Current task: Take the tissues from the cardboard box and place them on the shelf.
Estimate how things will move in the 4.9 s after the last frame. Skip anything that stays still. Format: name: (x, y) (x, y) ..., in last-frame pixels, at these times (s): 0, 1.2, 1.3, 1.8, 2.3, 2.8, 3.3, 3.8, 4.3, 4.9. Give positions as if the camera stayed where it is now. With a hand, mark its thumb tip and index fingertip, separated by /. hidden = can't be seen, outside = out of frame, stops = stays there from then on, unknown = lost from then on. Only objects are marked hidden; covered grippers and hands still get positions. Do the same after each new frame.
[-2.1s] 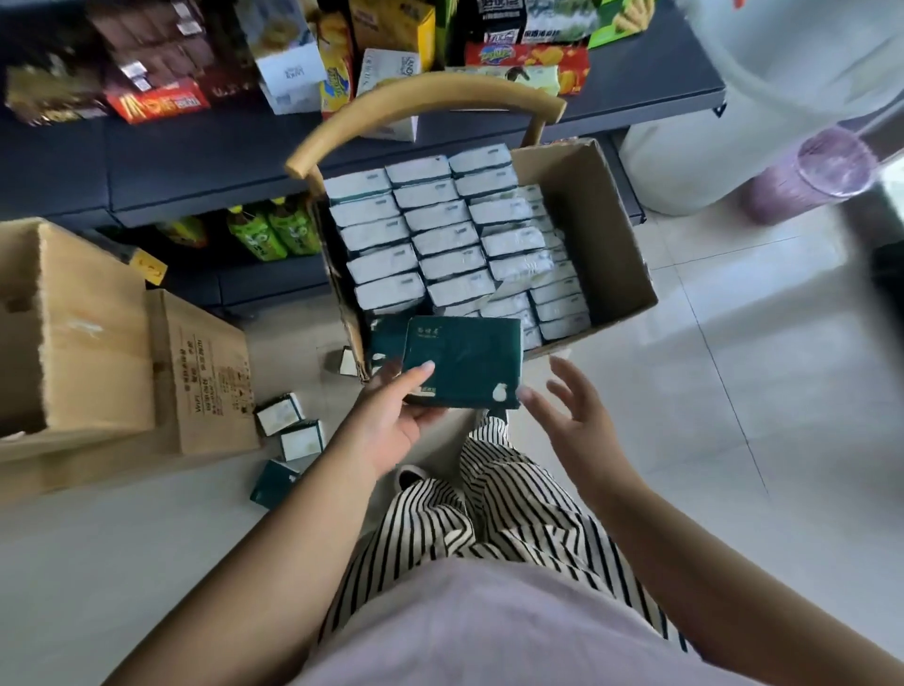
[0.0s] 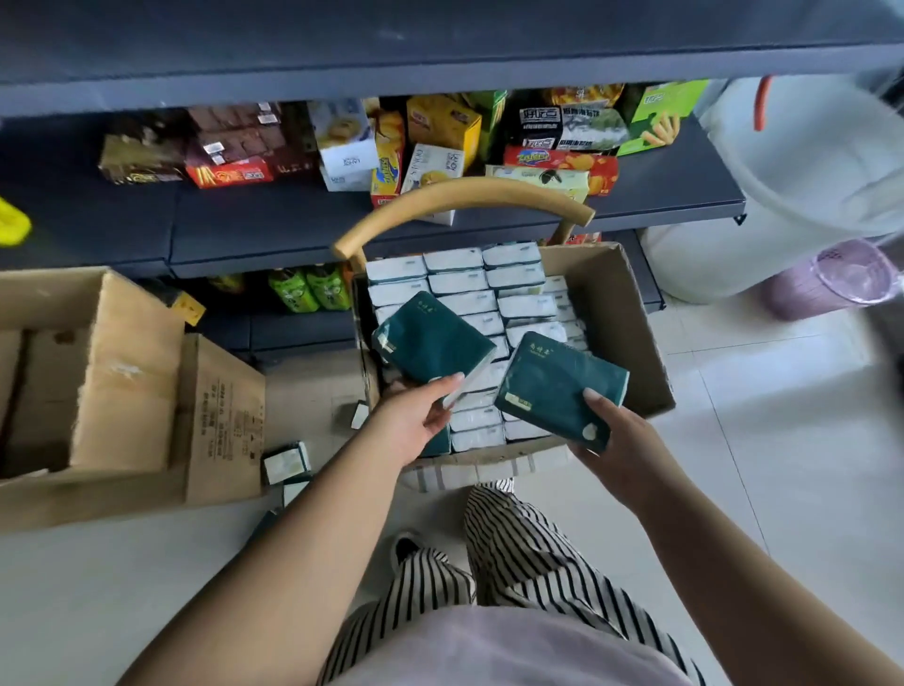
green tissue pack: (561, 390) (569, 341) (561, 330) (488, 83) outside outside outside outside outside outside
green tissue pack: (434, 347) (473, 338) (464, 326) (322, 75) outside outside outside outside outside outside
left hand: (463, 376)/(446, 373) (466, 329)/(437, 325) (457, 318)/(426, 309) (285, 70)/(287, 30) outside unknown
right hand: (564, 404)/(565, 392) (581, 339)/(574, 332) (575, 327)/(567, 319) (511, 89)/(502, 59) outside unknown

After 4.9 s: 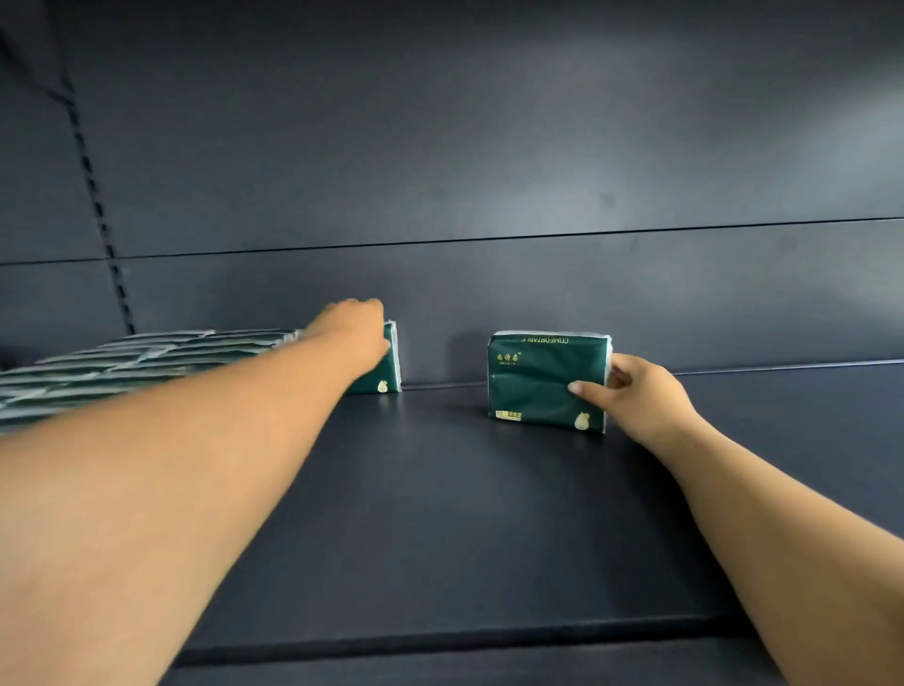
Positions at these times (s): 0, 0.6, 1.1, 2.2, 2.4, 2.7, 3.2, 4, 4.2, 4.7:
green tissue pack: (549, 380) (472, 388) (360, 371) (339, 375) stops
green tissue pack: (367, 361) (318, 362) (318, 362) hidden hidden hidden hidden hidden hidden hidden
left hand: (380, 335)/(367, 316) (303, 477)/(296, 490) (299, 465)/(288, 487) (257, 487)/(263, 517) outside unknown
right hand: (570, 379)/(576, 377) (500, 388)/(519, 383) (380, 366)/(402, 376) (367, 433)/(399, 450) outside unknown

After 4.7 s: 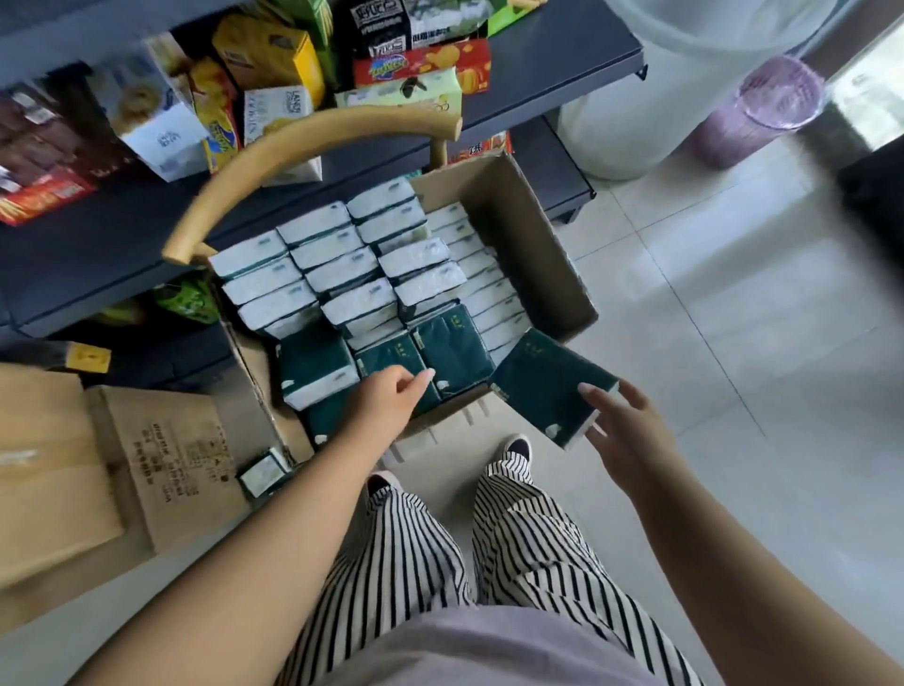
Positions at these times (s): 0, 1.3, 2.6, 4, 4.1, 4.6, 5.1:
green tissue pack: (552, 386) (566, 313) hidden hidden hidden hidden hidden
green tissue pack: (452, 348) (440, 315) hidden hidden hidden hidden hidden
left hand: (428, 364)/(415, 391) (437, 299)/(393, 288) unknown
right hand: (578, 390)/(590, 377) (597, 296)/(589, 292) unknown

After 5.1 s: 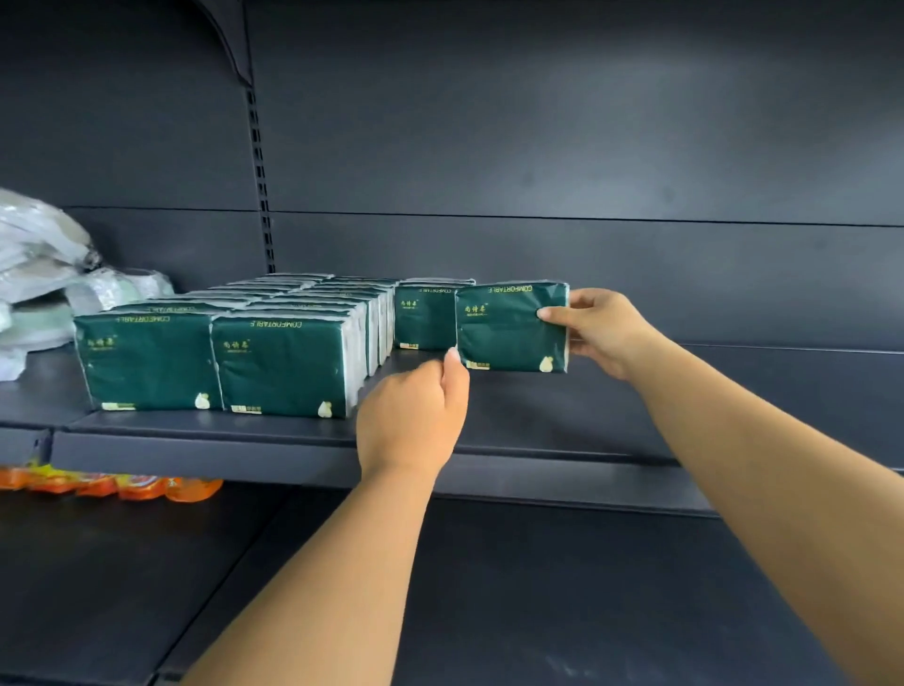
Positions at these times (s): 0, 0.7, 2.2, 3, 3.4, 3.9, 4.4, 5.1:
green tissue pack: (513, 327) (432, 322) hidden hidden hidden (424, 321) stops
green tissue pack: outside outside outside outside outside outside (577, 628) (488, 333)
left hand: (443, 340)/(435, 399) (456, 373)/(431, 410) outside outside outside outside (453, 588)/(479, 600) (449, 412)/(433, 428)
right hand: (535, 315)/(541, 311) (450, 311)/(469, 319) outside outside outside outside (623, 625)/(593, 615) (516, 335)/(520, 336)

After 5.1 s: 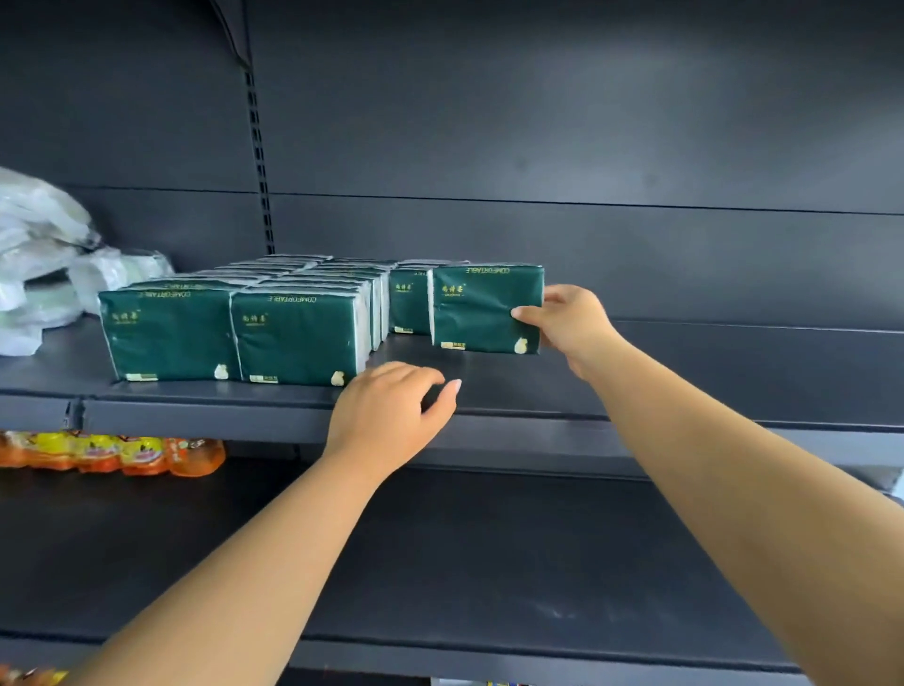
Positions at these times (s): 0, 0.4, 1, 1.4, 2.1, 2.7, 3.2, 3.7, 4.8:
green tissue pack: (486, 308) (431, 307) stops
green tissue pack: outside outside outside outside outside outside outside outside (715, 506)
green tissue pack: outside outside outside outside outside outside outside outside (459, 538)
left hand: (453, 377)/(437, 394) (444, 378)/(428, 395) (445, 379)/(427, 401) (483, 500)/(468, 502) outside outside outside outside (431, 509)/(430, 474)
right hand: (511, 311)/(514, 312) (446, 305)/(462, 309) (462, 307)/(476, 326) (567, 424)/(585, 447) outside outside outside outside (788, 514)/(753, 479)

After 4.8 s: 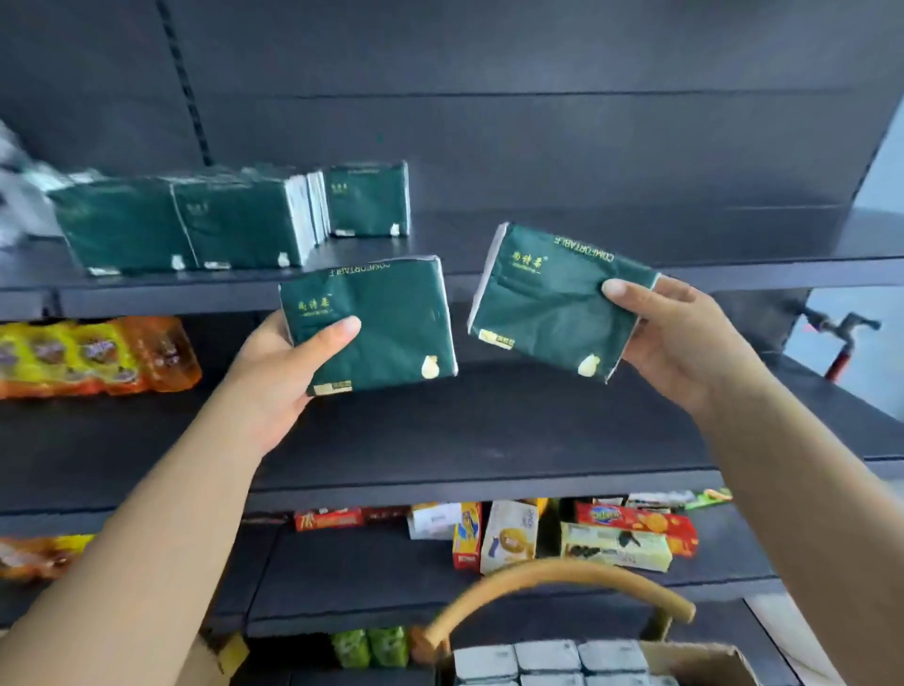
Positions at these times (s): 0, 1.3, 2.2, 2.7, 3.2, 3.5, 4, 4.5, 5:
green tissue pack: (562, 301) (370, 206) (342, 195) (342, 195) hidden hidden hidden hidden hidden
green tissue pack: (370, 325) (269, 279) (431, 215) (373, 209) (360, 209) (357, 215) (357, 215) hidden hidden
left hand: (355, 320)/(353, 298) (255, 267)/(241, 249) (351, 268)/(341, 270) (341, 278)/(335, 272) (338, 279)/(331, 267) (339, 280)/(333, 282) (397, 454)/(398, 464) outside outside
right hand: (598, 290)/(585, 276) (376, 187)/(393, 206) (457, 204)/(449, 202) (394, 195)/(398, 207) (376, 195)/(393, 211) (394, 203)/(412, 210) (495, 440)/(509, 449) outside outside

